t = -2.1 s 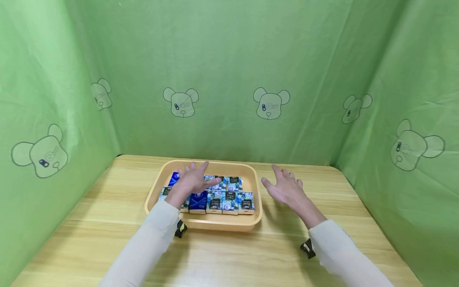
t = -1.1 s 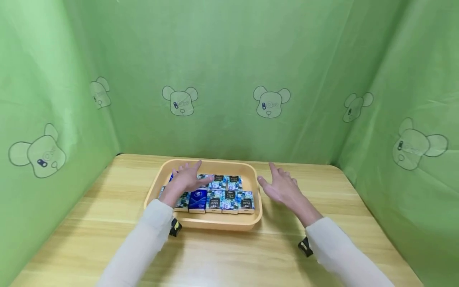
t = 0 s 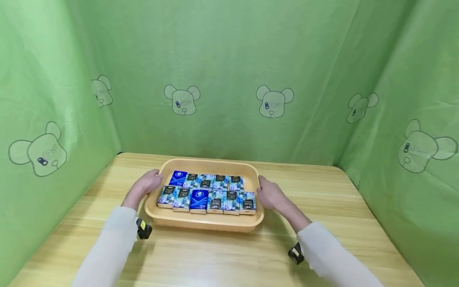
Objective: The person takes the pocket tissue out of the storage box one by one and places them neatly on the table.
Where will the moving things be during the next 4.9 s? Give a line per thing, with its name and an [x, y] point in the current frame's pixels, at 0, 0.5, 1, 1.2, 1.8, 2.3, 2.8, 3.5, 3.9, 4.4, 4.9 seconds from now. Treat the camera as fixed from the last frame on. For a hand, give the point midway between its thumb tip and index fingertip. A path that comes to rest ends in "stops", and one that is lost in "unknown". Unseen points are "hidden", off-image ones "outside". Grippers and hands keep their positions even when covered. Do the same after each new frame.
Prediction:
right hand: [270, 180] [270, 180] [270, 180] [269, 180] [271, 180] [269, 174] [252, 165] [251, 182] [251, 198] [254, 205] [254, 202]

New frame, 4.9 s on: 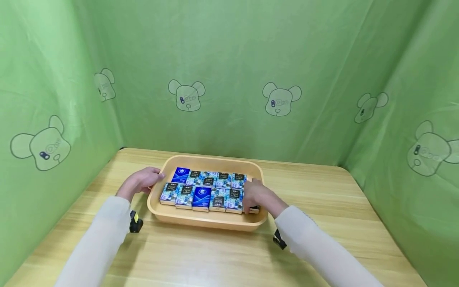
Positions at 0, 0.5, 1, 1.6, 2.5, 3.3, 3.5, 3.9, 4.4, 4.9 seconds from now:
blue floral pocket tissue pack: [252, 206] [242, 193] [239, 191] [241, 191] [263, 165] [321, 176] [327, 179] [337, 189] stops
right hand: [258, 201] [253, 189] [246, 183] [250, 185] [274, 163] [331, 179] [336, 183] [348, 191] stops

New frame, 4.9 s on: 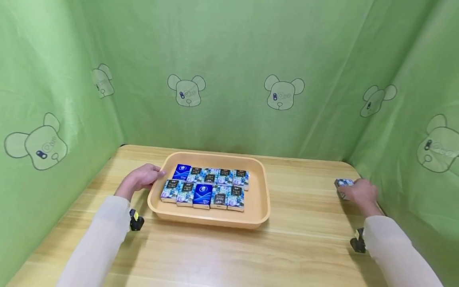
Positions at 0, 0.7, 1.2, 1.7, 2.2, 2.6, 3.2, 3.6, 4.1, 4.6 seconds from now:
right hand: [356, 189] [357, 188] [357, 188] [350, 179] [308, 158] [288, 158] [253, 178] [246, 187] [246, 189] [248, 194]

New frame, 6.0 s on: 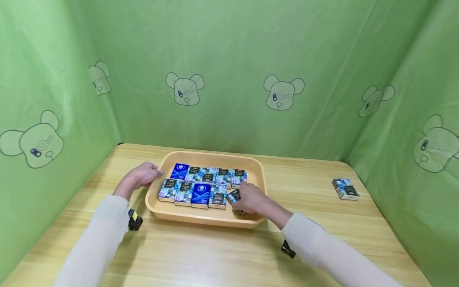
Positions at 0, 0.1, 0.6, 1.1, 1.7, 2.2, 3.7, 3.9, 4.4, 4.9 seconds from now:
blue floral pocket tissue pack: [237, 199] [237, 199] [241, 188] [264, 170] [309, 171] [332, 180] [330, 186] stops
right hand: [248, 194] [249, 193] [252, 190] [275, 170] [318, 174] [343, 181] [343, 186] stops

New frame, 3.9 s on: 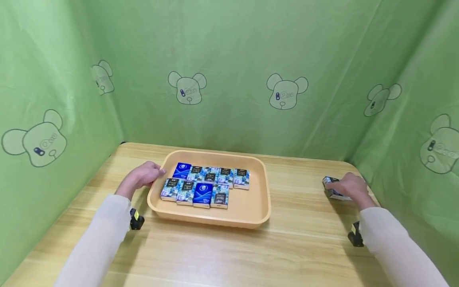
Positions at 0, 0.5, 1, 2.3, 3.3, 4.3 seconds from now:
right hand: [345, 187] [345, 188] [346, 187] [321, 168] [274, 157] [250, 171]

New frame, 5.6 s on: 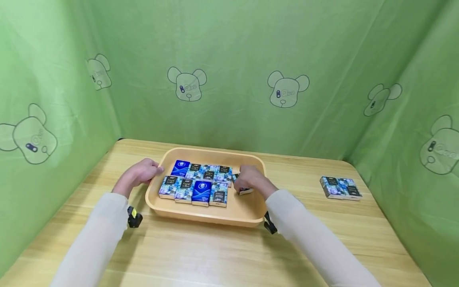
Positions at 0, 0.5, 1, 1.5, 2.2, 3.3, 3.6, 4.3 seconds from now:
blue floral pocket tissue pack: [242, 185] [242, 186] [242, 186] [243, 186] [247, 172] [298, 167] [316, 174] [320, 183]
right hand: [252, 184] [248, 186] [247, 186] [249, 185] [256, 172] [308, 168] [325, 173] [330, 182]

